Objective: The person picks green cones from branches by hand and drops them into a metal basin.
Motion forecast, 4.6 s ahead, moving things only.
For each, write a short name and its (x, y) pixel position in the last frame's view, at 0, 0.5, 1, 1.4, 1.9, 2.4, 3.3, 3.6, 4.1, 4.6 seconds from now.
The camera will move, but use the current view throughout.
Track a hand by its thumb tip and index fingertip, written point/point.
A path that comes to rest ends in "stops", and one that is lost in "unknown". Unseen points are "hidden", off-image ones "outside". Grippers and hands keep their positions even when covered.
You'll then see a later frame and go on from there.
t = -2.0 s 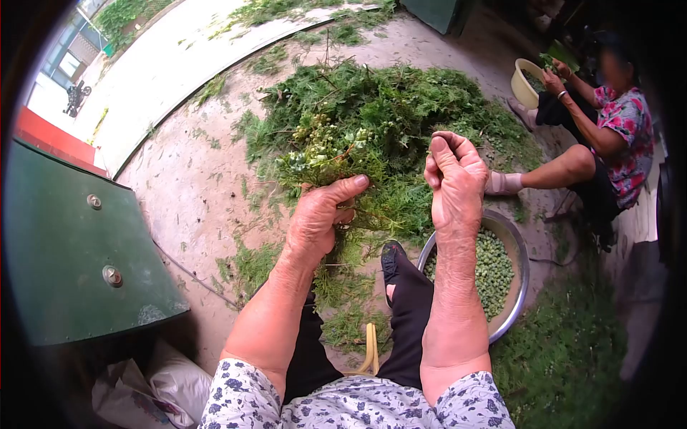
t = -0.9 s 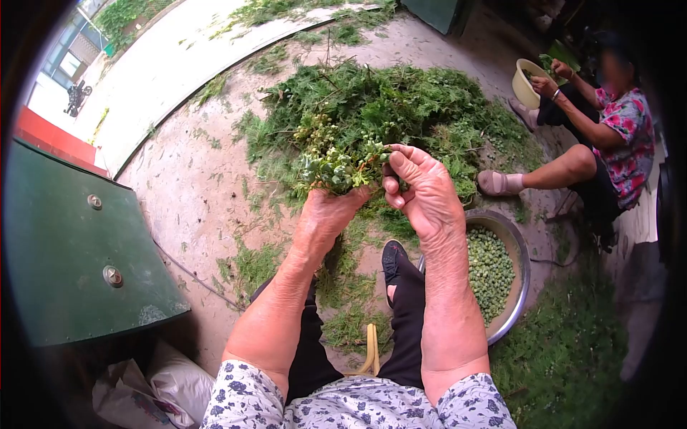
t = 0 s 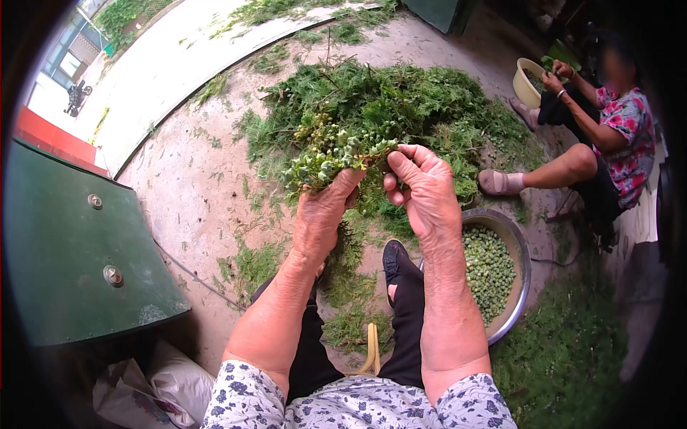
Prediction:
cypress branch with green cones: (331, 166) (326, 169) (323, 169) (322, 167) (317, 167) (312, 170) (317, 163) (311, 160) (307, 154) (330, 163)
left hand: (359, 169)/(358, 171) (348, 175)/(349, 168) (344, 177)/(338, 168) (330, 168)/(342, 168) (331, 169)/(329, 173) (345, 166)/(349, 173) (352, 165)/(349, 177) (343, 164)/(342, 166) (339, 158)/(337, 162) (361, 172)/(359, 171)
right hand: (395, 150)/(393, 150) (432, 135)/(418, 141) (388, 150)/(385, 156) (385, 159)/(378, 151) (447, 145)/(447, 143) (520, 225)/(521, 214) (432, 196)/(443, 166) (351, 181)/(351, 151) (413, 158)/(414, 145) (394, 154)/(393, 151)

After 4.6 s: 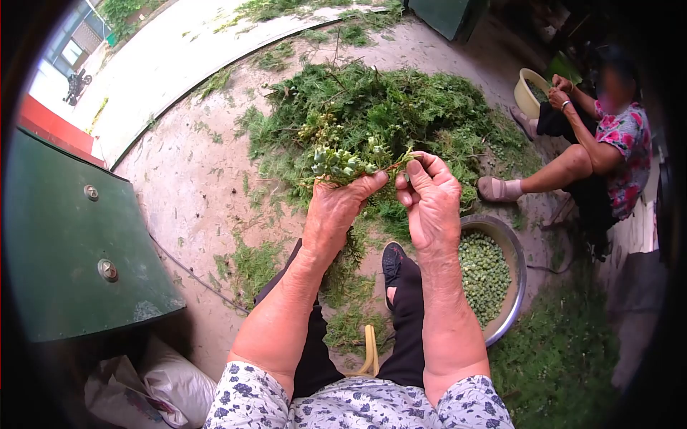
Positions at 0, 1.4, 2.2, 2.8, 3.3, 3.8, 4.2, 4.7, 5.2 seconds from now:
cypress branch with green cones: (349, 164) (361, 194) (345, 178) (343, 172) (329, 160) (322, 156) (347, 167) (354, 164) (343, 161)
left hand: (380, 175)/(377, 174) (389, 206)/(368, 203) (380, 200)/(368, 191) (382, 194)/(376, 191) (363, 168)/(360, 174) (342, 151)/(346, 167) (391, 182)/(384, 189) (375, 180)/(373, 172) (362, 170)/(362, 161)
right hand: (413, 160)/(411, 157) (409, 158)/(395, 163) (371, 188)/(373, 171) (370, 185)/(370, 170) (486, 179)/(483, 171) (528, 263)/(531, 257) (469, 200)/(478, 176) (400, 169)/(402, 165) (386, 175)/(386, 175)

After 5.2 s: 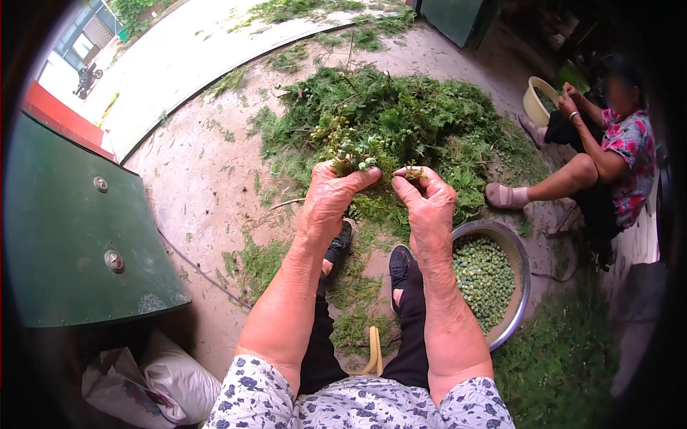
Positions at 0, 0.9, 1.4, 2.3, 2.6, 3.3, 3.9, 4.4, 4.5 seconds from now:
cypress branch with green cones: (360, 161) (368, 176) (369, 187) (367, 192) (367, 197) (372, 204) stops
left hand: (377, 170)/(377, 161) (379, 177)/(387, 169) (383, 176)/(387, 176) (391, 194)/(394, 192) (398, 188)/(400, 189) (384, 185)/(388, 192) (393, 183)/(393, 179) (388, 181)/(389, 183) (390, 183)/(390, 184)
right hand: (399, 175)/(399, 176) (410, 164)/(399, 152) (400, 167)/(394, 163) (405, 167)/(398, 176) (430, 154)/(413, 158) (408, 168)/(400, 166) (405, 167)/(400, 173) (395, 175)/(393, 171) (395, 171)/(392, 172)

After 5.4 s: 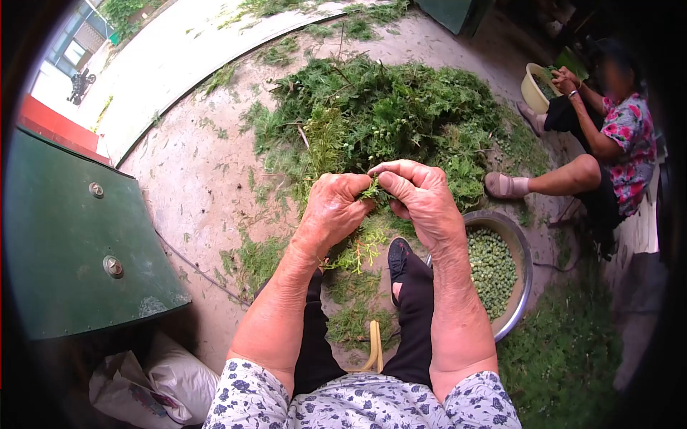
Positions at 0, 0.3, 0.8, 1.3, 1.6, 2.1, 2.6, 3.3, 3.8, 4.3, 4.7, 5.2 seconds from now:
cypress branch with green cones: (367, 204) (368, 207) (362, 208) (362, 211) (363, 212) (332, 211) (294, 232) (258, 288) (235, 307) (294, 184) (283, 184) (306, 299)
left hand: (373, 198)/(361, 193) (381, 194)/(376, 180) (378, 186)/(377, 183) (379, 188)/(379, 184) (377, 185)/(373, 181) (351, 158)/(356, 158) (228, 201)/(262, 159) (203, 256)/(228, 223) (180, 268)/(206, 248) (184, 200)/(182, 193) (177, 211)/(178, 210) (175, 212)/(178, 210)
right hand: (383, 174)/(376, 174) (388, 166)/(384, 173) (420, 152)/(408, 153) (399, 163)/(394, 169) (394, 172)/(388, 165) (448, 158)/(442, 157) (525, 255)/(524, 248) (481, 192)/(480, 188) (427, 243)/(422, 203) (365, 248)/(361, 252) (349, 240)/(350, 246) (348, 297)/(361, 292)

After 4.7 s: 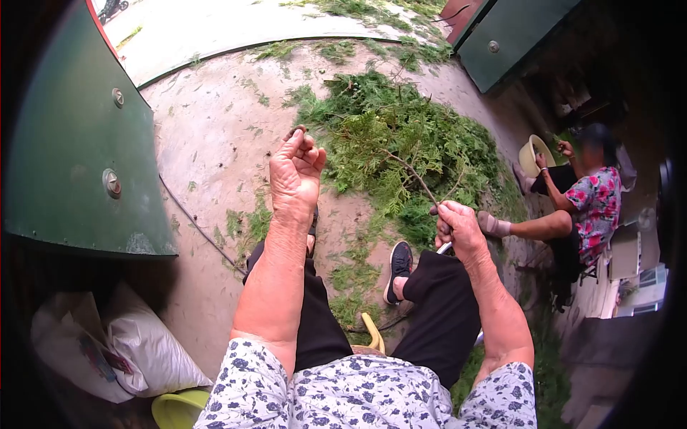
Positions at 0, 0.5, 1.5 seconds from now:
cypress branch with green cones: (397, 152) (354, 264) hidden
left hand: (296, 133)/(297, 132) (289, 133)/(293, 132) (320, 126)/(323, 125)
right hand: (441, 206)/(434, 213) (401, 263)/(408, 263) (402, 199)/(399, 198)

